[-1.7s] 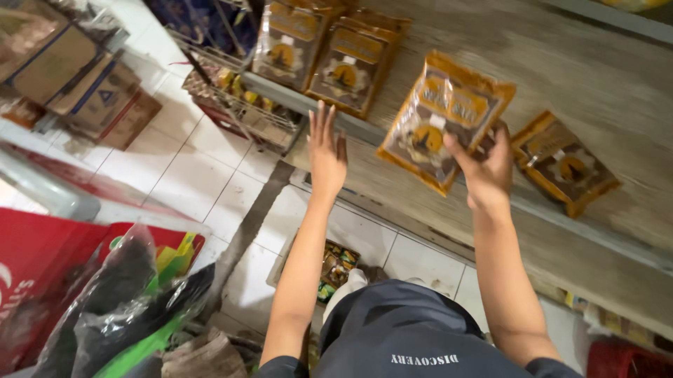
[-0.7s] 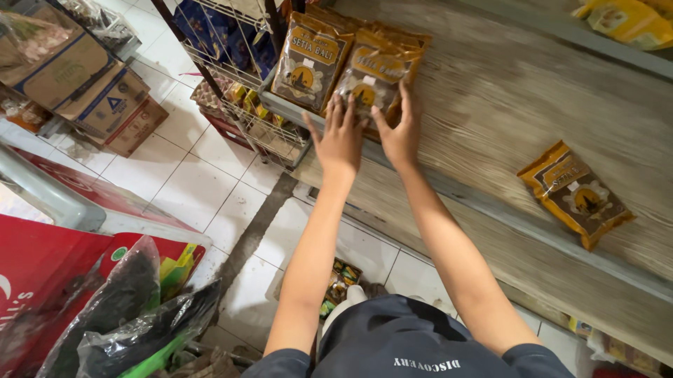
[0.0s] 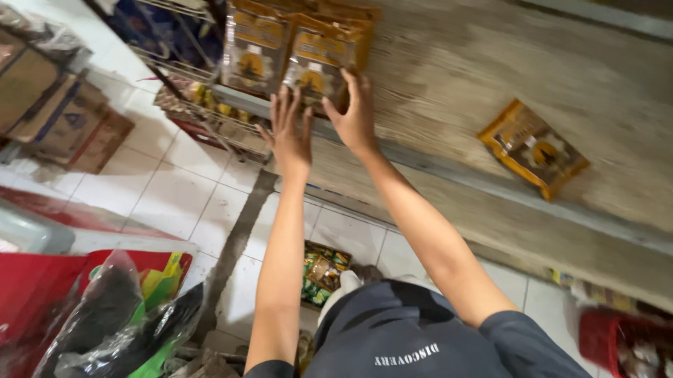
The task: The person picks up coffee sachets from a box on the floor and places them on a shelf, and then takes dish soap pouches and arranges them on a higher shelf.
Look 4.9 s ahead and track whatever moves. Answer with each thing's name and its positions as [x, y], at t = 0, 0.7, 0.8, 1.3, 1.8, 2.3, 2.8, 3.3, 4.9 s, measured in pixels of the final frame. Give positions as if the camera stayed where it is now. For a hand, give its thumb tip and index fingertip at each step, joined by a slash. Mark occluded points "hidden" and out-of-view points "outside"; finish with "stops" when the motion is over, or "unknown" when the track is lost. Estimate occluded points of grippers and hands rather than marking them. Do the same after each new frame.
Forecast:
orange and brown coffee sachet: [533, 149] [530, 146] [530, 143] [493, 151] [489, 157] [537, 187] [552, 217] [553, 225] [391, 75]
left hand: [310, 111]/[295, 88] [479, 181]/[477, 152] [477, 178]/[475, 150] [471, 150]/[473, 109] [486, 158]/[476, 122] [523, 174]/[515, 152] [553, 188]/[544, 175] [548, 206]/[549, 180] [385, 161]/[344, 117]
right hand: [320, 98]/[340, 69] [519, 186]/[550, 161] [530, 177]/[550, 159] [486, 187]/[494, 173] [505, 197]/[504, 168] [589, 231]/[601, 213] [537, 248]/[556, 233] [593, 274]/[660, 264] [381, 115]/[377, 92]

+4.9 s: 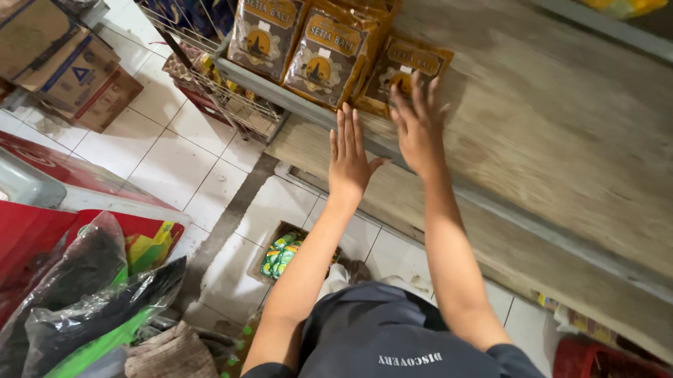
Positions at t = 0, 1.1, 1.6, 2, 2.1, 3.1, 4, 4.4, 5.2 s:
orange and brown coffee sachet: [404, 77] hidden hidden hidden hidden hidden [402, 94] stops
orange and brown coffee sachet: hidden [303, 274] [303, 274] [303, 274] [311, 296] [302, 249] [346, 244] [405, 213] [433, 178]
left hand: [387, 164]/[351, 114] [335, 309]/[315, 289] [328, 304]/[315, 291] [306, 300]/[292, 290] [311, 307]/[294, 299] [308, 289]/[291, 276] [338, 265]/[329, 231] [381, 238]/[377, 204] [413, 198]/[410, 152]

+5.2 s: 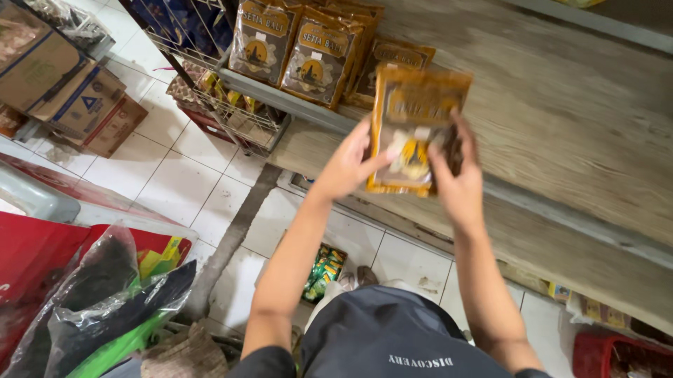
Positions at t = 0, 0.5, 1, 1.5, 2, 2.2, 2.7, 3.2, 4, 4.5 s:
orange and brown coffee sachet: [417, 131] [388, 88] [392, 81] [387, 82] [405, 71] [405, 71] hidden hidden hidden hidden
left hand: [397, 153]/[394, 110] [356, 103]/[363, 81] [365, 105]/[375, 71] [368, 106]/[339, 71] [385, 113]/[367, 80] [433, 158]/[430, 122] [555, 352]/[587, 321] outside outside outside
right hand: [430, 148]/[455, 112] [391, 117]/[405, 90] [383, 115]/[404, 92] [385, 114]/[404, 91] [396, 109]/[424, 78] [446, 151]/[480, 130] outside outside outside outside

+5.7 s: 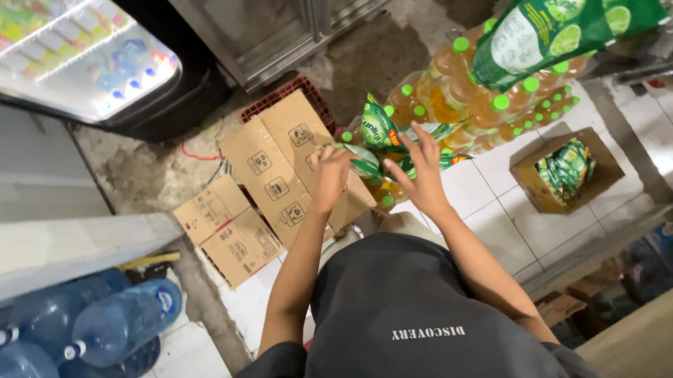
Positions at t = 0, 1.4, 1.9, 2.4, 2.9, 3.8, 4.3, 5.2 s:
green Sunlight dish soap pouch: [426, 164] [561, 319] outside outside outside outside outside hidden
green Sunlight dish soap pouch: [355, 160] [406, 152] outside outside outside outside outside outside
left hand: [349, 163]/[357, 158] [390, 130]/[380, 112] [564, 318]/[571, 314] outside outside outside outside outside
right hand: [387, 165]/[400, 135] [543, 323]/[520, 323] outside outside outside outside outside outside

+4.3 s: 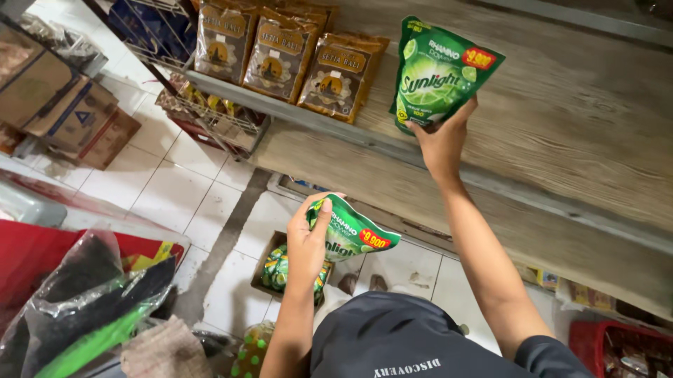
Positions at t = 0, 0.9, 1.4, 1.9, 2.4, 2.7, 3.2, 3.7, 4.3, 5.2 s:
green Sunlight dish soap pouch: [439, 78] [410, 9] stops
green Sunlight dish soap pouch: [348, 233] [313, 164] [378, 111] [394, 70] [388, 70] [383, 56] [433, 47] stops
left hand: [330, 200]/[340, 198] [313, 172]/[322, 169] [381, 113]/[391, 101] [373, 109]/[364, 79] [373, 107]/[358, 83] [379, 125]/[363, 84] [449, 227]/[468, 194] outside outside outside
right hand: [406, 123]/[466, 85] [358, 239]/[362, 198] [424, 157]/[418, 149] [421, 95]/[420, 91] [393, 108]/[408, 101] [390, 122]/[427, 95] [447, 234]/[499, 233] outside outside outside

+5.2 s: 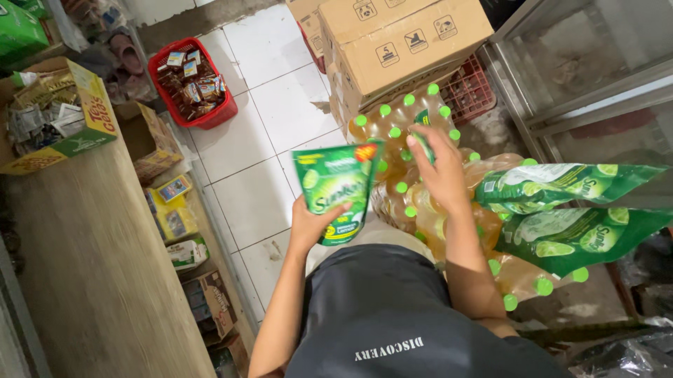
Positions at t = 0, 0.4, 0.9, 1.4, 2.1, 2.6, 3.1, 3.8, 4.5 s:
green Sunlight dish soap pouch: [339, 191] [280, 183] [162, 279] outside outside outside outside outside outside
green Sunlight dish soap pouch: [423, 136] [402, 149] [237, 213] [124, 342] outside outside outside outside outside
left hand: [348, 206]/[338, 191] [295, 194]/[288, 185] [179, 283]/[167, 274] outside outside outside outside outside outside
right hand: [409, 148]/[412, 135] [408, 162]/[407, 159] [273, 200]/[256, 200] [122, 310]/[93, 328] outside outside outside outside outside

